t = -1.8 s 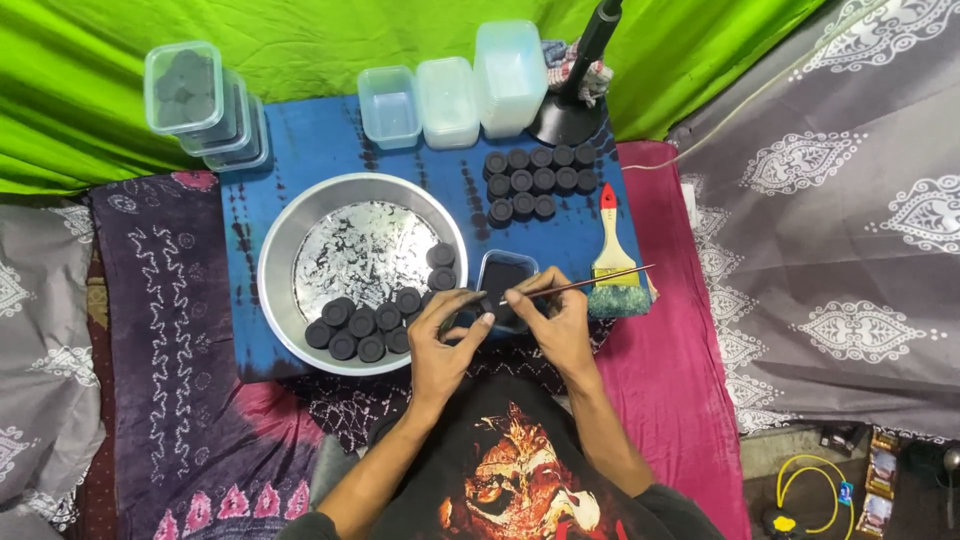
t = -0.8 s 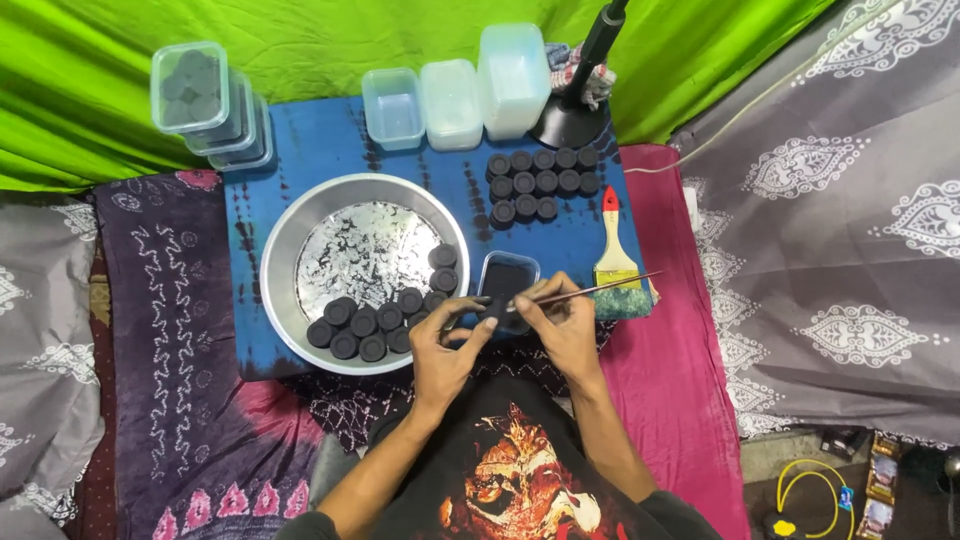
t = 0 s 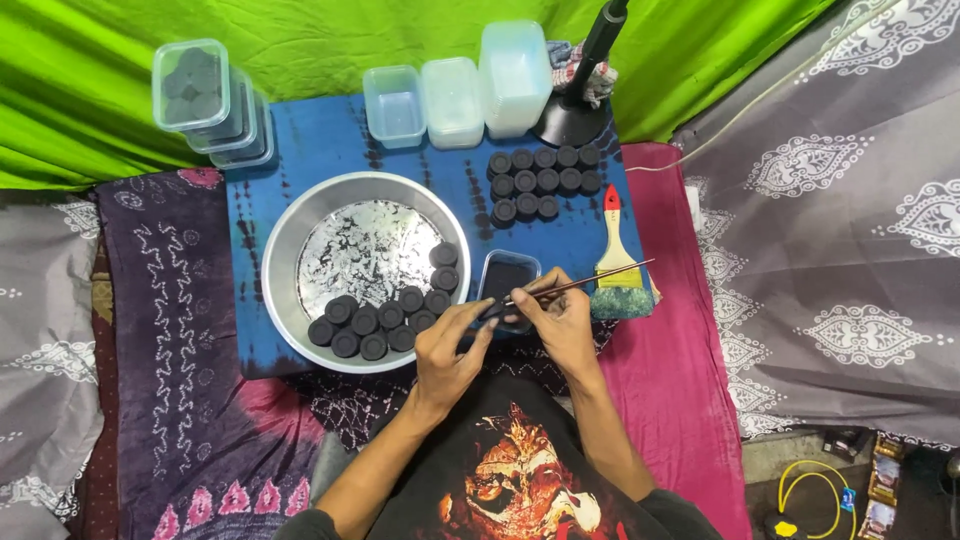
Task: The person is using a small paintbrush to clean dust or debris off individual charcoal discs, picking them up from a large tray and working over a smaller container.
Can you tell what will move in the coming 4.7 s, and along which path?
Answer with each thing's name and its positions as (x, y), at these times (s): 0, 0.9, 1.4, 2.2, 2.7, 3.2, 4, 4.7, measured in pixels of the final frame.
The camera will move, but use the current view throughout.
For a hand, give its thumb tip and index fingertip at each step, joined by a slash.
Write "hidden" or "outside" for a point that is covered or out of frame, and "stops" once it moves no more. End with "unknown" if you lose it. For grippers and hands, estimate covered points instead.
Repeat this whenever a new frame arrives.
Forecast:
thin brown-handled paintbrush: (578, 282) (569, 318) (571, 368) (584, 283) stops
right hand: (512, 291)/(524, 297) (505, 315)/(495, 300) (514, 322)/(495, 315) (511, 295)/(523, 294) (514, 300)/(527, 302) (509, 305)/(525, 306) (505, 305)/(520, 308) (512, 293)/(524, 295)

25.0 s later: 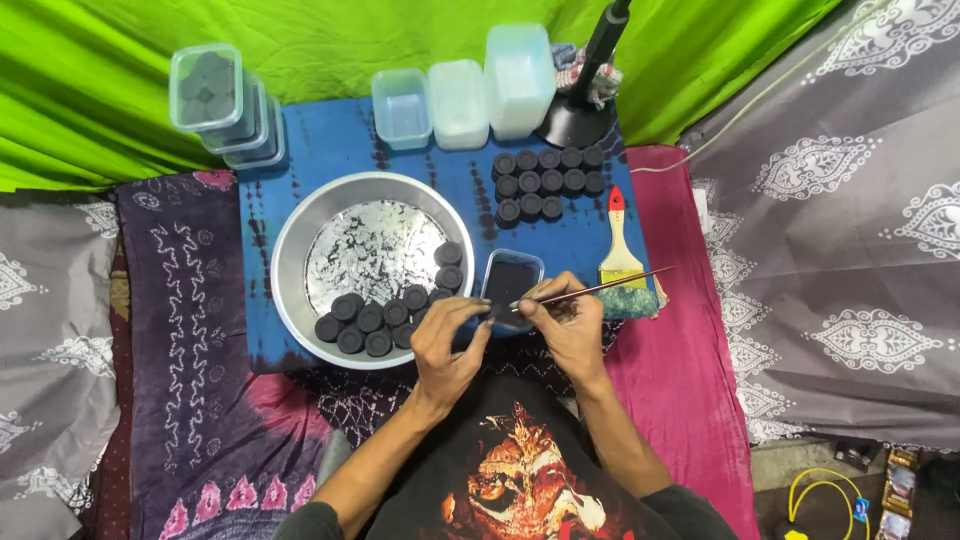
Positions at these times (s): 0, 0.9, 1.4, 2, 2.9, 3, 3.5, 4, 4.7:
left hand: (488, 313)/(487, 307) (491, 314)/(491, 305) (491, 313)/(489, 305) (491, 315)/(489, 307) (492, 311)/(487, 302) (494, 312)/(488, 304) (494, 317)/(483, 305) (505, 322)/(500, 314) (503, 317)/(502, 309)

